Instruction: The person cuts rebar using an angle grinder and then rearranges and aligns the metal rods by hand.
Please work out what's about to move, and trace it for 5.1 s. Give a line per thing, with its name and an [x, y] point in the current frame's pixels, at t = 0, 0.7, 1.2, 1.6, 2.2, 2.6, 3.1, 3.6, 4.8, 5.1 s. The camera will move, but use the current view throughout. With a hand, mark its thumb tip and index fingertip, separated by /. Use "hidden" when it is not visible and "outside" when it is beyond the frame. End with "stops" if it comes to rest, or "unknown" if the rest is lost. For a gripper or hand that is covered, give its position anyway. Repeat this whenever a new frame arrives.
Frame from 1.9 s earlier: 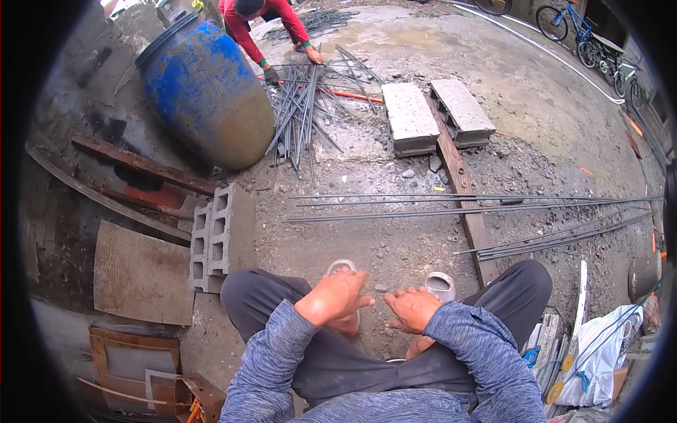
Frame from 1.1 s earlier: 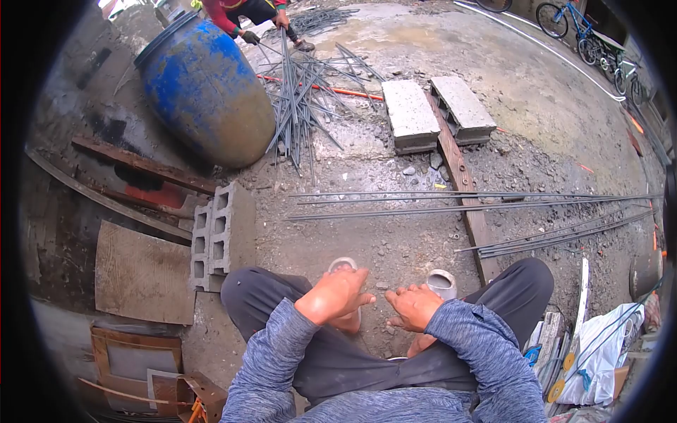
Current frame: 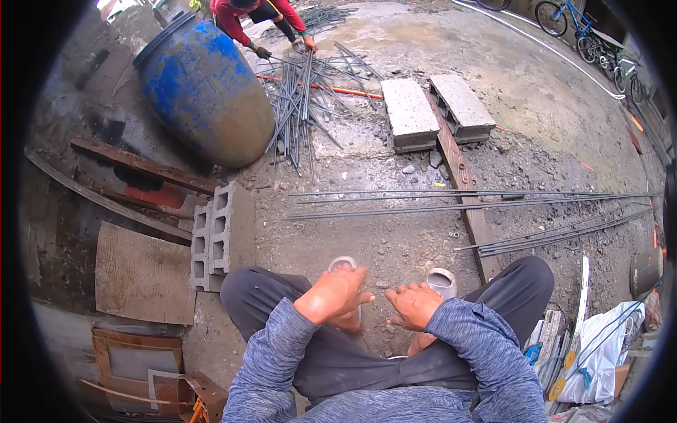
bundle of long steel rebar rods: [555, 234] [555, 234] [555, 234] [555, 234] [555, 234] [555, 234] [555, 234] [555, 234] [555, 222] [550, 214]
left hand: [371, 297]/[360, 274] [370, 297]/[359, 276] [371, 298]/[360, 275] [370, 297]/[360, 275] [370, 298]/[360, 275] [370, 297]/[360, 274] [397, 291]/[394, 267] [440, 284]/[437, 263] [494, 223]/[488, 213] [488, 244]/[478, 246]
right hand: [391, 321]/[394, 298] [391, 322]/[393, 298] [390, 323]/[393, 298] [390, 323]/[393, 298] [391, 322]/[392, 298] [392, 323]/[394, 300] [432, 337]/[434, 295] [534, 247]/[530, 254] [519, 241]/[511, 239] [468, 243]/[460, 239]

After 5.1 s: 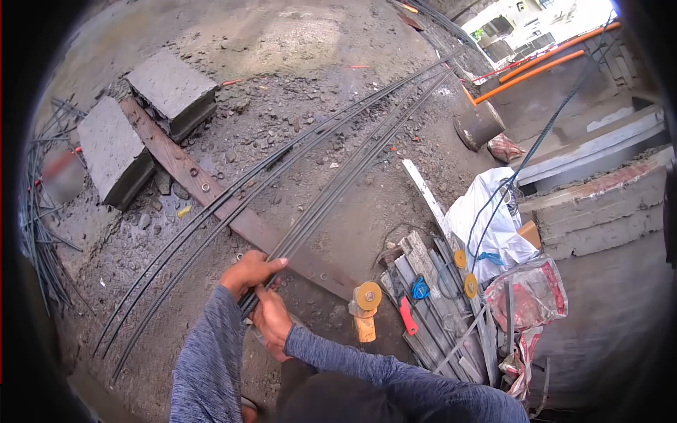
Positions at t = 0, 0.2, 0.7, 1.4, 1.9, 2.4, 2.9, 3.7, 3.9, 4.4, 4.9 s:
bundle of long steel rebar rods: [344, 180] [335, 189] [275, 261] [200, 347] [199, 358] [192, 364] [191, 367] [194, 360] [194, 362] [190, 366] [184, 373]
left hand: [281, 264]/[272, 270] [245, 294]/[243, 302] [181, 397]/[181, 404] [179, 397]/[178, 401] [175, 397]/[174, 397] [169, 401]/[169, 402] [168, 403]/[168, 404] [179, 398]/[175, 394] [179, 398]/[173, 396] [174, 406]/[168, 404] [168, 415]/[163, 413]
right hand: [258, 283]/[245, 282] [223, 325]/[219, 332] [283, 270]/[264, 284] [238, 299]/[238, 288] [246, 283]/[253, 273] [238, 291]/[245, 281] [234, 296]/[240, 285] [245, 301]/[247, 289] [242, 305]/[245, 292] [233, 314]/[235, 303] [217, 334]/[219, 321]

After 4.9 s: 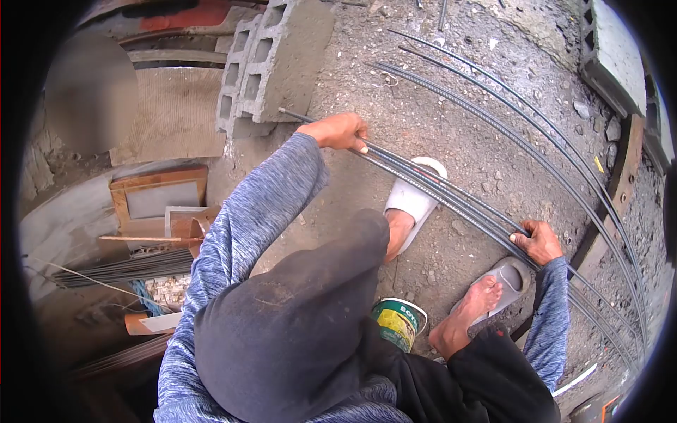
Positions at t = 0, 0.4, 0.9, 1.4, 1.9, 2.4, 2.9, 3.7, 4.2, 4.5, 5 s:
bundle of long steel rebar rods: [484, 218] [483, 215] [509, 234] [540, 258] [568, 281] [574, 292] [571, 290] [546, 263] [494, 229] stops
left hand: [363, 150]/[359, 140] [360, 150]/[355, 138] [383, 161]/[378, 148] [391, 164]/[381, 151] [381, 158]/[371, 144] [383, 160]/[373, 147] [379, 156]/[372, 146] [382, 160]/[374, 153] stops
right hand: [514, 239]/[523, 235] [510, 237]/[520, 232] [519, 241]/[529, 233] [575, 286]/[590, 283] [578, 296]/[597, 290] [576, 298]/[589, 299] [577, 296]/[594, 296] [566, 287]/[560, 283] [560, 283]/[554, 274] [554, 277]/[547, 269] [563, 285]/[557, 276]

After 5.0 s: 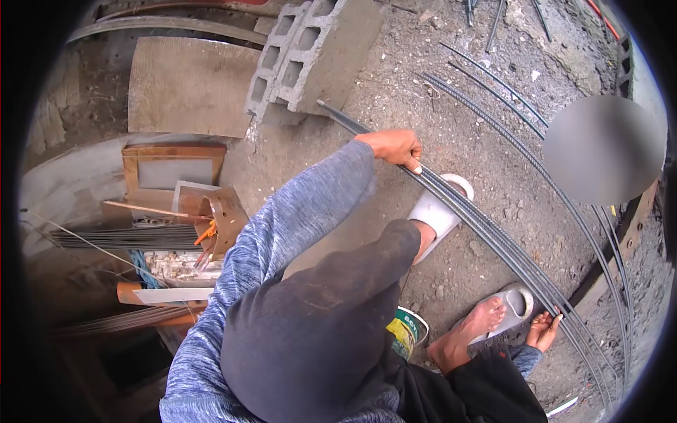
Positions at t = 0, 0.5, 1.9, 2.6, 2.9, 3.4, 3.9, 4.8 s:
bundle of long steel rebar rods: [513, 254] [512, 254] [512, 254] [546, 294] [553, 300] [555, 310] [551, 299] [516, 260]
left hand: [417, 173]/[412, 163] [417, 173]/[412, 163] [412, 174]/[409, 162] [422, 183]/[410, 166] [415, 192]/[409, 164] [413, 188]/[408, 165] [423, 177]/[407, 166] [409, 168]/[403, 156]
right hand: [561, 317]/[558, 307] [555, 313]/[551, 304] [552, 307]/[547, 299] [548, 320]/[542, 315] [563, 346]/[588, 334] [566, 344]/[578, 332] [566, 343]/[581, 328] [579, 322]/[582, 320]

